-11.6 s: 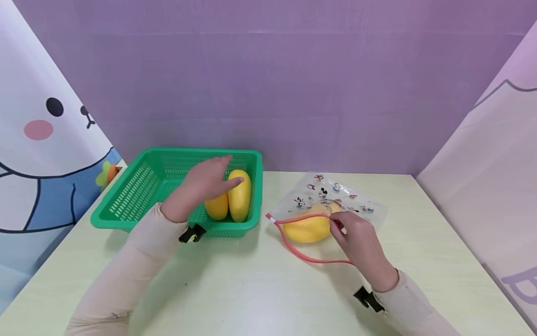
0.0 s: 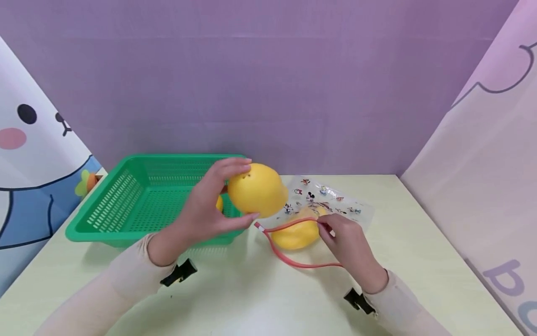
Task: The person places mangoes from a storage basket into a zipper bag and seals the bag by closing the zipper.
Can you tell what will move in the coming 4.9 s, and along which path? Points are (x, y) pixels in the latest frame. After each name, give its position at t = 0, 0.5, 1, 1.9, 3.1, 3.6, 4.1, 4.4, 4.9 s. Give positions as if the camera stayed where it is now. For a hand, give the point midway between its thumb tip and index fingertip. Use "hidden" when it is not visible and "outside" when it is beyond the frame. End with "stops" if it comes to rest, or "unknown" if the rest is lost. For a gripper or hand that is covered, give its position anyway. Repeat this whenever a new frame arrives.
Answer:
large yellow mango: (257, 189) (265, 218) (273, 245) (288, 276) (293, 259) (296, 256) (303, 253) (304, 249) (306, 245)
large yellow mango: (300, 230) (300, 230) (300, 230) (300, 230) (301, 226) (302, 224) (302, 223) (303, 221) (303, 218)
left hand: (252, 194) (259, 226) (267, 261) (281, 298) (286, 279) (290, 279) (296, 275) (300, 272) (299, 264)

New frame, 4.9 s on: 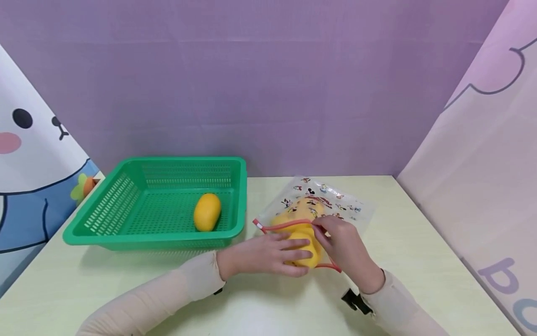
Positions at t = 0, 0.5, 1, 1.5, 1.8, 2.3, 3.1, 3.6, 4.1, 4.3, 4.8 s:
large yellow mango: (303, 245) (306, 239) (308, 235) (311, 235) (312, 234) (317, 231) (323, 228) stops
large yellow mango: (300, 218) (300, 214) (300, 211) stops
left hand: (296, 264) (299, 258) (305, 254) (305, 254) (305, 251) (305, 250) (311, 246) (313, 248) (308, 252) (304, 254) (294, 266)

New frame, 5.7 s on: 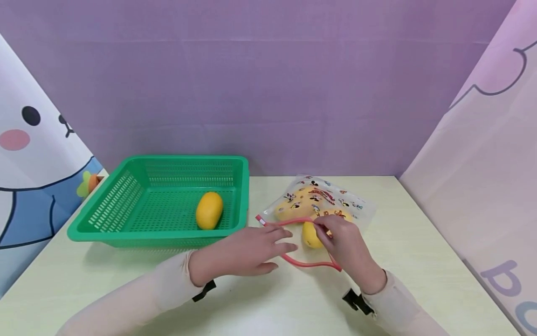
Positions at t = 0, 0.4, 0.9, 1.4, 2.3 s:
left hand: (285, 260) (279, 243) (264, 217) (248, 199) unknown

